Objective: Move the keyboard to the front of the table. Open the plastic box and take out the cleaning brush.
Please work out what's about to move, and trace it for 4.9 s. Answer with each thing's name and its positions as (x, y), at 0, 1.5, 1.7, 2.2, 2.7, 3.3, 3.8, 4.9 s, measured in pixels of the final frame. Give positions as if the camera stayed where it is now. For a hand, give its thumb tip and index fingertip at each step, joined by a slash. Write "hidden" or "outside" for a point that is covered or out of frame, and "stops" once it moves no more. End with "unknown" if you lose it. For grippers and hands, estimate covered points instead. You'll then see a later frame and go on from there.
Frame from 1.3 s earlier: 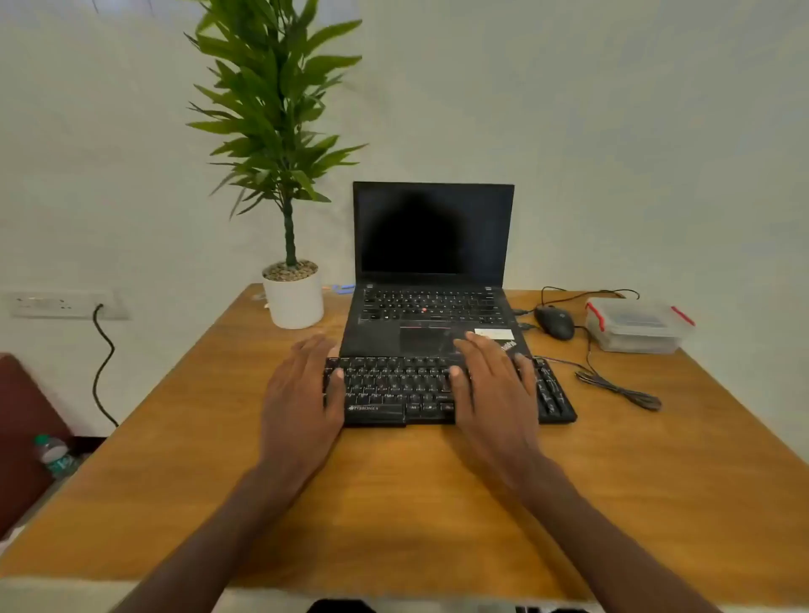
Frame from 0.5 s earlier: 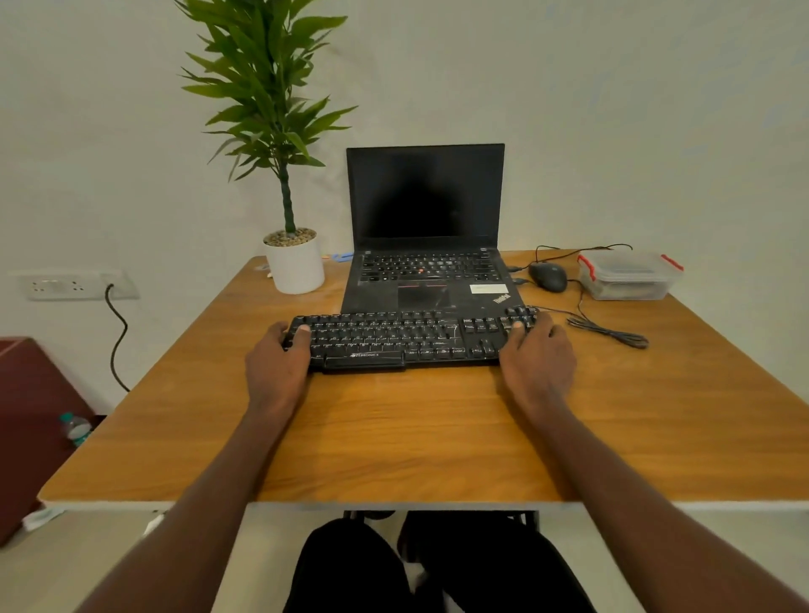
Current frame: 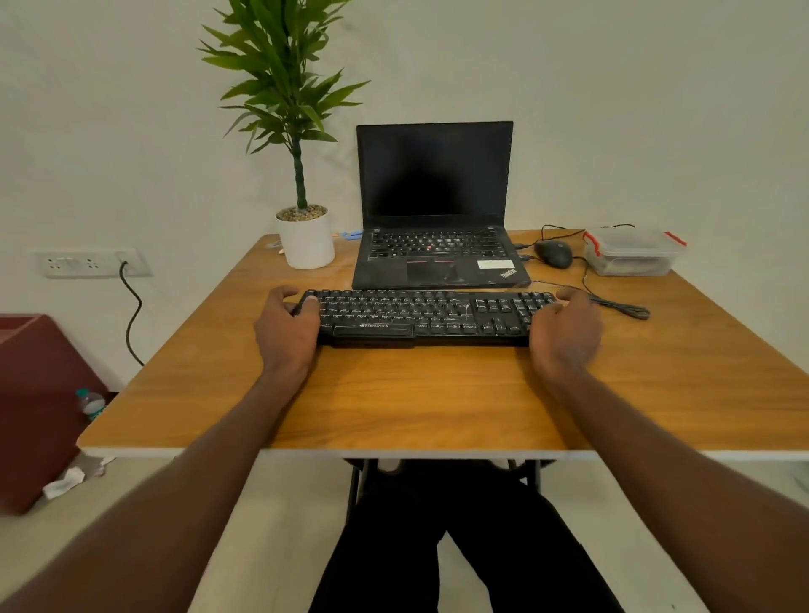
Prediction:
black keyboard: (426, 316) (445, 390) stops
clear plastic box with red latches: (632, 258) (632, 258) (632, 258) (632, 258) (643, 261) (705, 361) (688, 363) (700, 364)
clear plastic lid: (633, 241) (633, 241) (633, 241) (633, 241) (642, 244) (691, 331) (664, 336) (683, 340)
left hand: (310, 299)/(296, 289) (428, 305)/(426, 297) (543, 292)/(540, 285) (619, 261)/(606, 227) (631, 267)/(620, 240) (691, 367)/(678, 328) (624, 308)/(618, 301) (652, 315)/(622, 324)
right hand: (558, 307)/(565, 294) (624, 315)/(615, 307) (643, 292)/(635, 285) (671, 249)/(682, 230) (681, 255)/(673, 247) (772, 341)/(758, 338) (701, 310)/(701, 296) (723, 319)/(726, 313)

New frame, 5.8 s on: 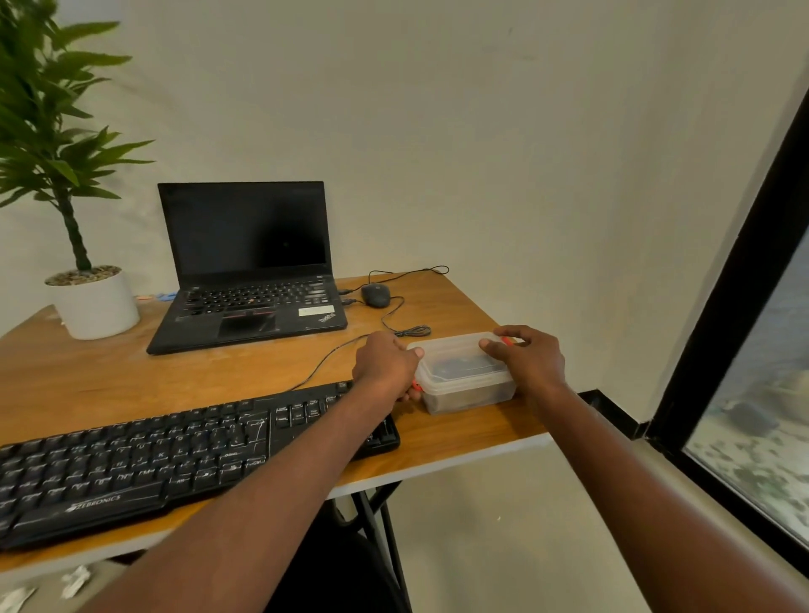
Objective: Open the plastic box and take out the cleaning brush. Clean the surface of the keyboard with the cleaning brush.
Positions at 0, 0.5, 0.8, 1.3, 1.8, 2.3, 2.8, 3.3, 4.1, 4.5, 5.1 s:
clear plastic box with red latches: (465, 382) (467, 381) (468, 382) (461, 375) (449, 356) stops
clear plastic lid: (461, 359) (465, 357) (467, 359) (460, 352) (459, 327) (498, 412) (487, 406) stops
black cleaning brush: hidden hidden hidden hidden hidden (451, 352) (451, 352) (451, 352) (446, 317) (298, 391) (218, 491)
left hand: (416, 347)/(407, 352) (462, 358)/(425, 348) (471, 392)/(427, 363) (463, 385)/(427, 348) (464, 364)/(427, 297) (469, 450)/(480, 409) (478, 440)/(472, 404) (434, 370)/(422, 339) (424, 362)/(414, 323) (244, 378)/(252, 351) (172, 465)/(189, 433)
right hand: (484, 336)/(497, 326) (487, 334)/(499, 327) (509, 336)/(503, 337) (509, 330)/(504, 329) (498, 319)/(501, 305) (577, 421)/(539, 411) (542, 397)/(528, 394) (465, 336)/(458, 332) (431, 322)/(447, 298) (305, 366)/(296, 358) (229, 459)/(237, 419)

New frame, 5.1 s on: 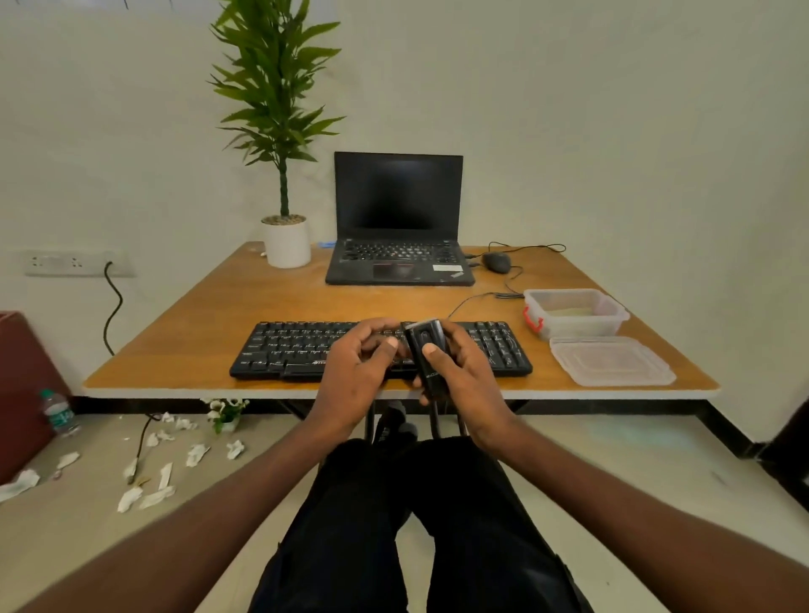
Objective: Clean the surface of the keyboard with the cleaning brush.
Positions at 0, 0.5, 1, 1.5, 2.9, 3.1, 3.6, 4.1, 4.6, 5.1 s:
black cleaning brush: (431, 358) (440, 340) (380, 295) (276, 285) (259, 287) (256, 286) (260, 288) (270, 280) (281, 288) (269, 288)
left hand: (390, 342)/(399, 325) (403, 334)/(403, 314) (293, 335)/(265, 296) (280, 389)/(264, 296) (285, 379)/(251, 295) (284, 378)/(252, 294) (285, 378)/(254, 295) (282, 378)/(259, 297) stops
right hand: (428, 344)/(428, 322) (441, 329)/(433, 326) (379, 299)/(395, 279) (278, 285)/(264, 253) (256, 290)/(246, 273) (254, 291)/(243, 274) (257, 291)/(246, 275) (266, 280)/(258, 264) (267, 283)/(260, 271) (263, 286)/(256, 271)

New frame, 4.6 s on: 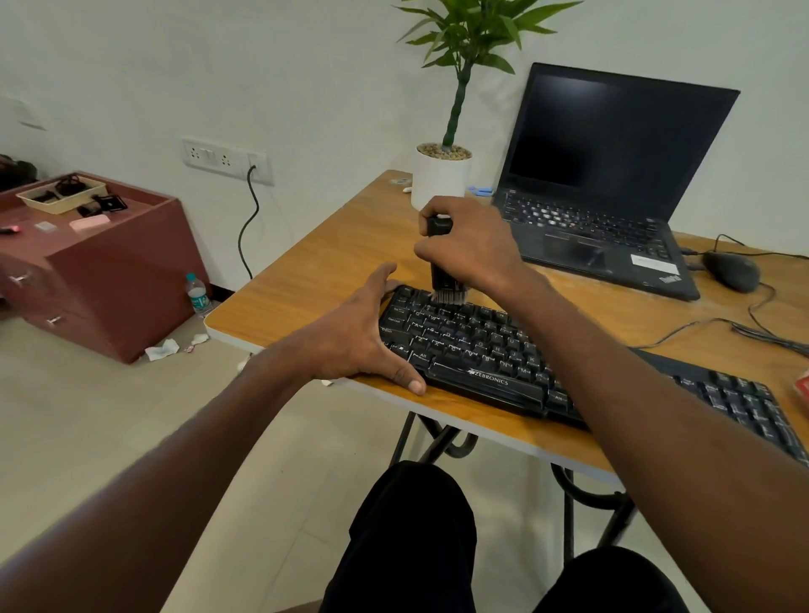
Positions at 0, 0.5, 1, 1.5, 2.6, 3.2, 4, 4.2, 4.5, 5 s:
black cleaning brush: (444, 259) (429, 258) (420, 256) (435, 263) (463, 263) (435, 260) (445, 254) (460, 260) (474, 265) (485, 266)
left hand: (423, 392)/(407, 262) (423, 393)/(409, 262) (424, 392)/(409, 263) (424, 391)/(406, 263) (421, 393)/(406, 269) (424, 392)/(407, 268) (422, 393)/(407, 272) (420, 391)/(404, 274) (434, 370)/(407, 272) (424, 293)/(415, 272)
right hand: (422, 245)/(418, 227) (419, 249)/(414, 227) (412, 248)/(406, 227) (410, 252)/(407, 235) (439, 254)/(437, 238) (416, 245)/(408, 223) (431, 253)/(424, 230) (449, 254)/(442, 234) (463, 252)/(462, 224) (471, 256)/(469, 231)

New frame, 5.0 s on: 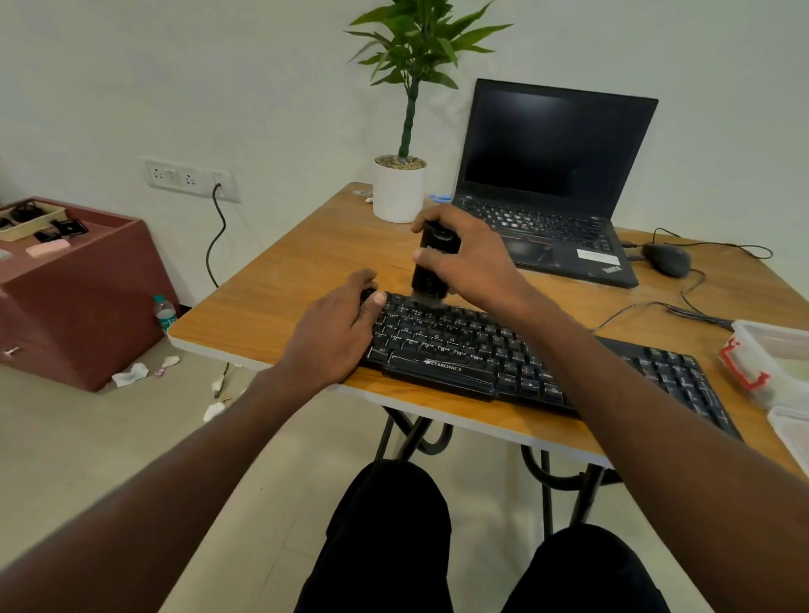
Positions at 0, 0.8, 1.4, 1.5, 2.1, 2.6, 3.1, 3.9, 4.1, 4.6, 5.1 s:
black cleaning brush: (435, 263) (460, 265) (444, 274) (453, 272) (482, 271) (505, 275) (531, 291) (525, 289) (548, 287) (554, 294) (539, 284)
left hand: (380, 291)/(374, 273) (366, 287)/(369, 272) (366, 287)/(369, 272) (366, 287)/(369, 273) (366, 289)/(371, 275) (374, 287)/(374, 268) (421, 315)/(418, 316) (415, 318)/(421, 315) stops
right hand: (421, 254)/(418, 231) (453, 250)/(451, 229) (429, 264)/(423, 243) (434, 263)/(429, 240) (462, 265)/(461, 237) (496, 282)/(500, 227) (524, 291)/(537, 233) (528, 301)/(536, 241) (542, 298)/(542, 239) (553, 299)/(548, 241) (541, 293)/(552, 235)

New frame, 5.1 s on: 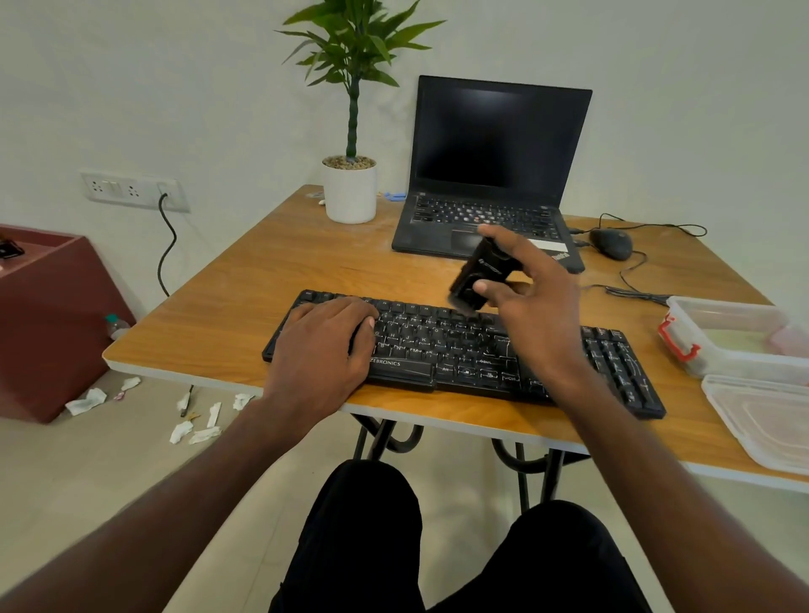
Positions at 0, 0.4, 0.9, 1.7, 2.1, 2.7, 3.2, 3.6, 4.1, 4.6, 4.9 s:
black cleaning brush: (482, 276) (497, 277) (538, 277) (586, 287) (615, 291) (629, 299) (637, 293) (622, 292) (628, 298) (566, 285) (429, 273)
left hand: (364, 319)/(374, 319) (364, 320)/(374, 319) (364, 319)/(372, 320) (372, 313)/(374, 318) (479, 330)/(470, 322) (477, 335)/(467, 323) (476, 335)/(465, 326) (475, 334)/(465, 326) (475, 336)/(466, 327) (416, 274)/(405, 267) (286, 264)/(304, 276)
right hand: (485, 285)/(489, 227) (497, 282)/(494, 224) (533, 289)/(526, 230) (585, 308)/(573, 248) (612, 291)/(610, 254) (633, 297)/(617, 269) (643, 299)/(622, 269) (628, 296)/(613, 264) (632, 299)/(606, 268) (573, 263)/(571, 228) (426, 267)/(448, 231)

